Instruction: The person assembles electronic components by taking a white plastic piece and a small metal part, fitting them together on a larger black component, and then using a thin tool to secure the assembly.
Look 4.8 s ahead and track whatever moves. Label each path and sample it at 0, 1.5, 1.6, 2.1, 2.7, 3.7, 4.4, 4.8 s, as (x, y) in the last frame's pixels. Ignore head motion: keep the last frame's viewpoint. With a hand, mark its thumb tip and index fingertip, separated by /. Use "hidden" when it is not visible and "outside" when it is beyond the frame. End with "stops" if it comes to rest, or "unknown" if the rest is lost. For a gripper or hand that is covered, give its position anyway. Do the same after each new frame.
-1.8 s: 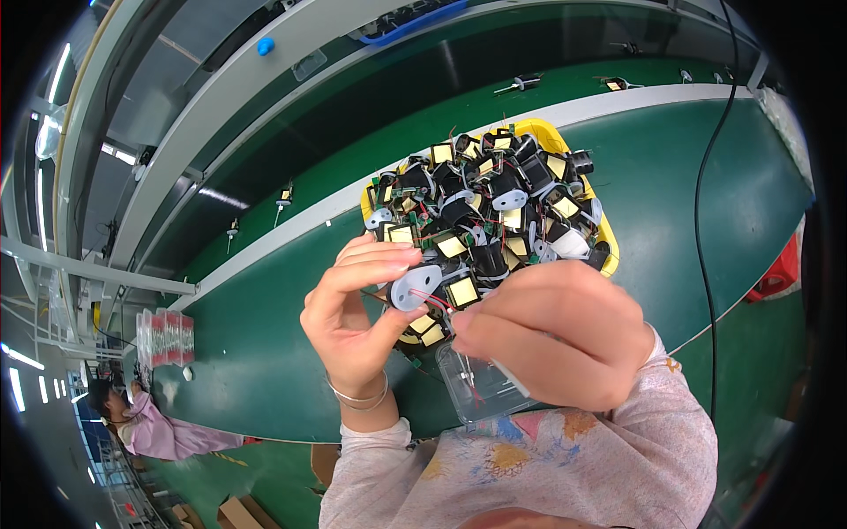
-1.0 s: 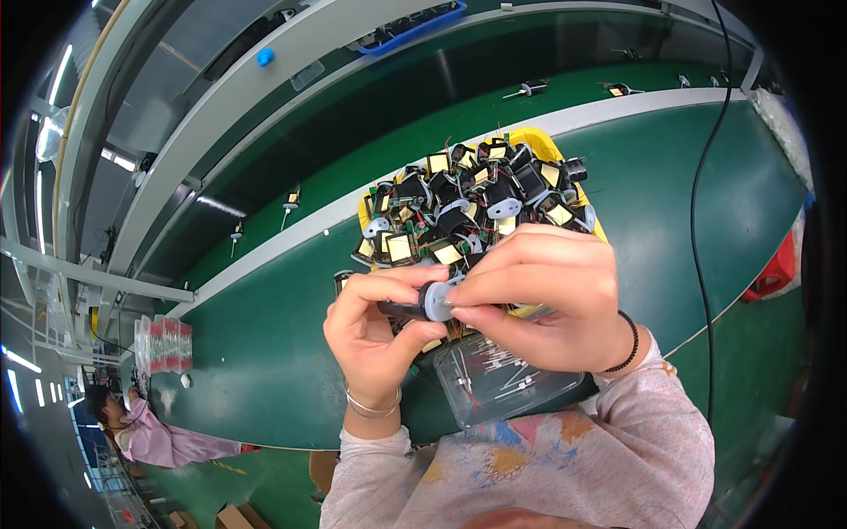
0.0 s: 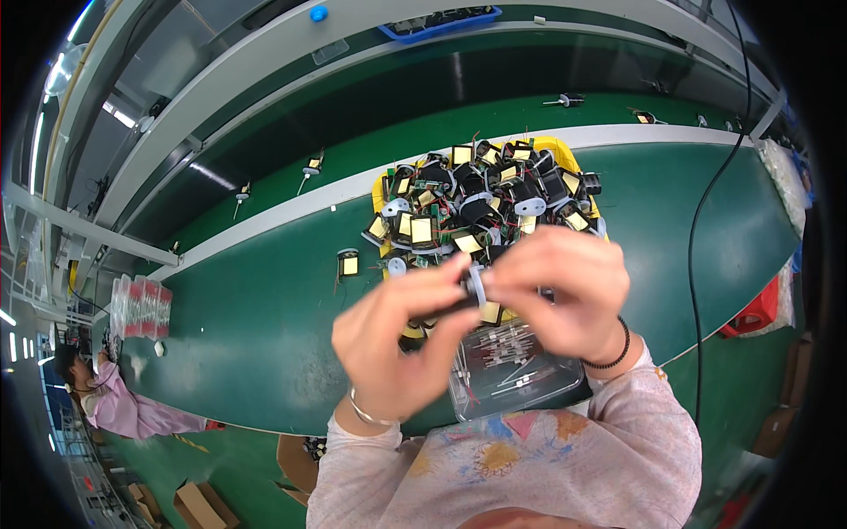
black component with grey cap: (457, 291) (398, 138) stops
black component with grey cap: hidden (440, 180) (438, 176) (440, 278) (500, 318) (529, 307) stops
thin white rod with red wires: hidden hidden hidden (554, 236) (552, 258) (612, 321) (581, 377) (573, 381)
left hand: (474, 305)/(453, 289) (448, 195)/(433, 174) (441, 192)/(432, 164) (461, 304)/(462, 234) (510, 359)/(525, 299) (520, 319)/(503, 292) (514, 309)/(489, 284) (512, 314)/(487, 289)
right hand: (498, 290)/(493, 276) (515, 378)/(506, 371) (511, 374)/(502, 369) (562, 242)/(553, 216) (540, 275)/(539, 247) (577, 317)/(605, 301) (569, 357)/(580, 341) (566, 354)/(573, 342)

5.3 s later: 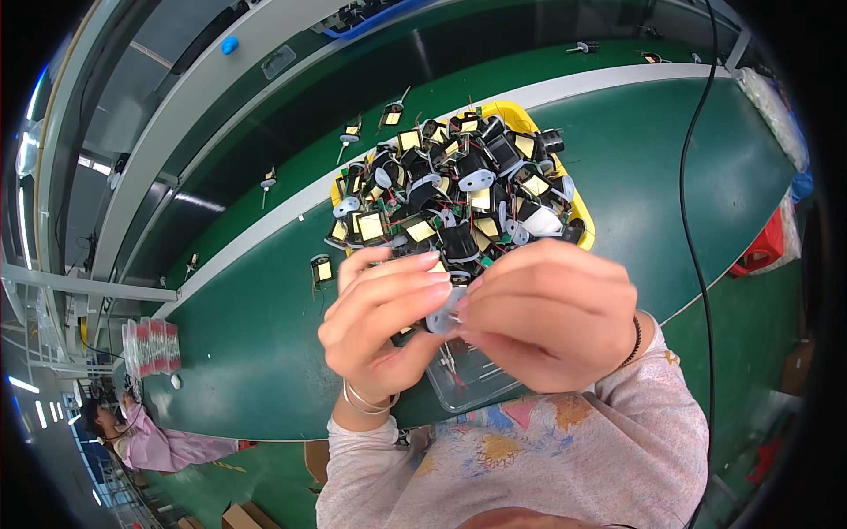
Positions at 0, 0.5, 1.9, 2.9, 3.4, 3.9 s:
black component with grey cap: (442, 311) (424, 314) (363, 114) stops
black component with grey cap: hidden hidden (378, 179) (387, 295) (428, 311) (419, 293)
thin white rod with red wires: (459, 319) hidden (364, 133) stops
thin white rod with red wires: hidden hidden hidden (483, 236) (493, 218) (605, 191)
left hand: (464, 314)/(433, 288) (444, 317)/(410, 305) (380, 182)/(369, 164) (384, 321)/(411, 255) (437, 342)/(460, 278) (433, 332)/(446, 274)
right hand: (488, 321)/(484, 312) (491, 311)/(471, 288) (487, 360)/(477, 351) (487, 231)/(462, 189) (499, 218)/(509, 178) (556, 224)/(573, 191)

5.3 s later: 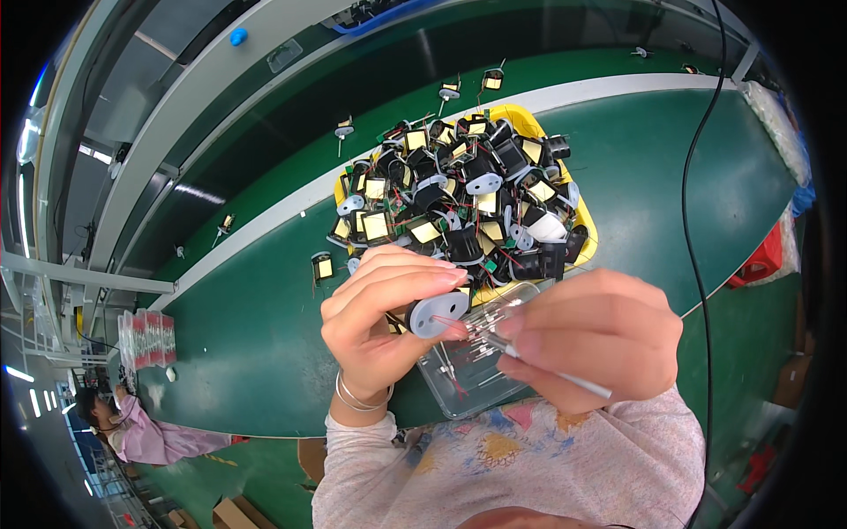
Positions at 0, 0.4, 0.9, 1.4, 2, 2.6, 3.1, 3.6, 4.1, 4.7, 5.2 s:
black component with grey cap: (434, 313) (443, 310) (445, 318) (460, 324) (435, 315) (407, 284) (372, 284) (362, 320) (363, 310) (303, 147) (333, 134)
thin white rod with red wires: (545, 366) (546, 385) (543, 399) (538, 347) (479, 291) (446, 261) (413, 209) (430, 259) (462, 270) (332, 125) (355, 118)
left hand: (483, 330)/(451, 277) (480, 321)/(448, 276) (478, 328)/(441, 277) (481, 327)/(449, 269) (446, 328)/(423, 294) (417, 269)/(423, 235) (387, 250)/(407, 228) (408, 293)/(405, 256) (444, 307)/(416, 280) (320, 150)/(313, 150) (365, 243)/(368, 221)
right hand: (504, 346)/(527, 335) (495, 365)/(514, 359) (497, 400)/(507, 368) (499, 325)/(493, 313) (498, 312)/(477, 300) (468, 238)/(458, 217) (431, 301)/(415, 156) (443, 318)/(423, 244) (461, 287)/(457, 245) (472, 354)/(465, 332) (501, 361)/(486, 353)

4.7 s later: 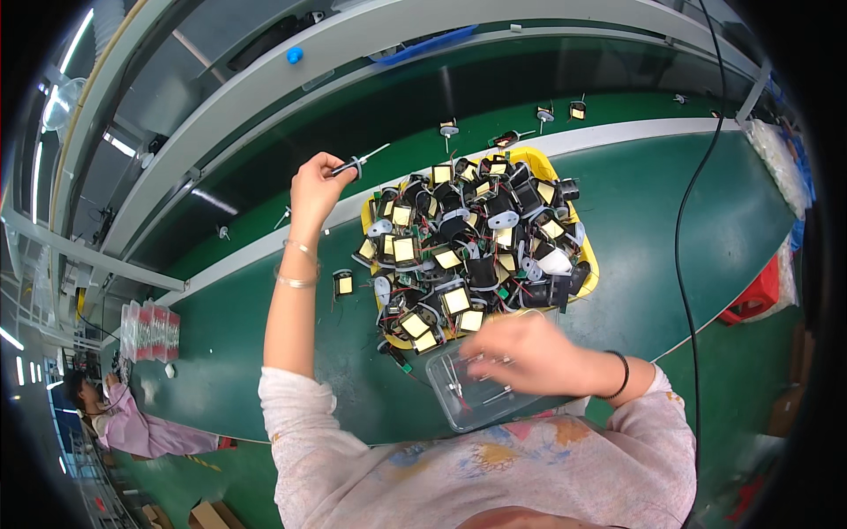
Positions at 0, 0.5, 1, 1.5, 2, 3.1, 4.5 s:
black component with grey cap: (344, 168) (384, 161) stops
black component with grey cap: (380, 227) (384, 227) (385, 231) (402, 234) (440, 249) (446, 316) (479, 299)
thin white rod with red wires: (373, 152) (404, 150) stops
thin white rod with red wires: hidden hidden (503, 342) (509, 280) (507, 277) (514, 282) (578, 308)
left hand: (355, 173)/(348, 172) (393, 263)/(398, 243) (390, 267)/(398, 254) (397, 249)/(393, 239) (429, 261)/(425, 222) (467, 337)/(473, 296) (490, 310)/(460, 288)
right hand: (483, 368)/(479, 348) (504, 383)/(490, 375) (505, 352)/(485, 327) (517, 257)/(500, 235) (509, 269)/(477, 244) (492, 297)/(498, 268) (522, 335)/(551, 295)

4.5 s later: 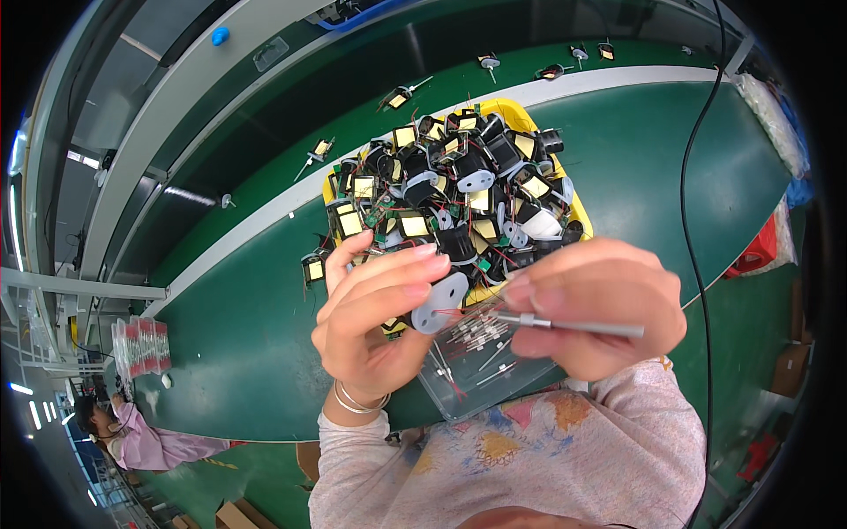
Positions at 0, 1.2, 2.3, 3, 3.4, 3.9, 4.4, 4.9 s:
black component with grey cap: (435, 303) (435, 323) (251, 435) (274, 147) (264, 180) stops
black component with grey cap: hidden hidden hidden hidden hidden (370, 184) (392, 257) (385, 263)
thin white rod with red wires: (572, 325) (477, 337) (288, 461) (312, 133) (298, 177) stops
thin white rod with red wires: hidden hidden hidden hidden hidden hidden (481, 312) (489, 213)
left hand: (460, 302)/(414, 286) (462, 329)/(409, 294) (420, 284)/(403, 258) (300, 141)/(287, 125) (417, 215)/(418, 201) (367, 210)/(361, 196) (378, 281)/(356, 227) (408, 284)/(409, 229)
right hand: (499, 340)/(534, 294) (487, 321)/(486, 303) (477, 253)/(463, 219) (490, 362)/(475, 355) (497, 352)/(492, 347) (498, 355)/(488, 345) (494, 332)/(452, 319) (489, 224)/(478, 205)

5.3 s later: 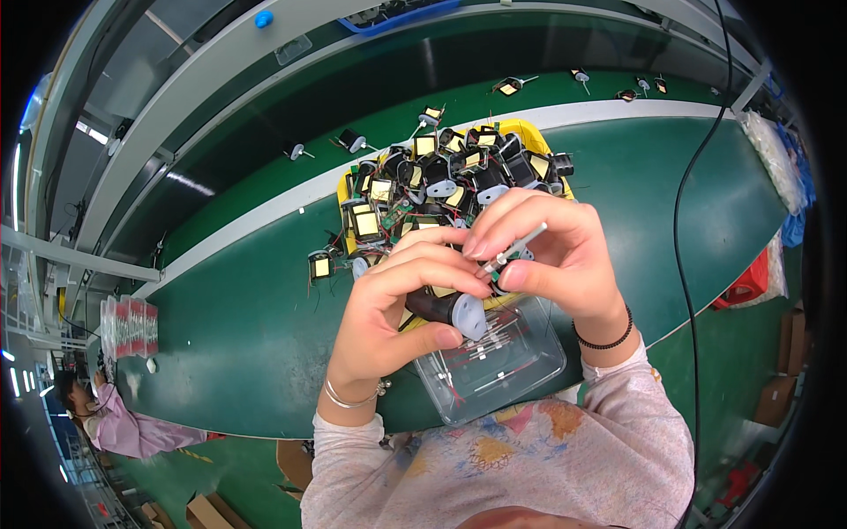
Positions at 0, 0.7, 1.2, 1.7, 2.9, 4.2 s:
black component with grey cap: (447, 309) (448, 313) (446, 281) (453, 296) (450, 301) (446, 322)
thin white rod with red wires: (515, 247) (541, 259) (608, 285) (581, 335) (551, 384) (487, 311)
left hand: (472, 350)/(480, 291) (456, 342)/(477, 293) (472, 299)/(436, 257) (477, 306)/(442, 277) (474, 309)/(438, 282) (470, 334)/(445, 308)
right hand: (501, 270)/(498, 242) (512, 286)/(512, 263) (554, 289)/(572, 261) (530, 319)/(541, 302) (528, 354)/(528, 339) (522, 316)/(509, 295)

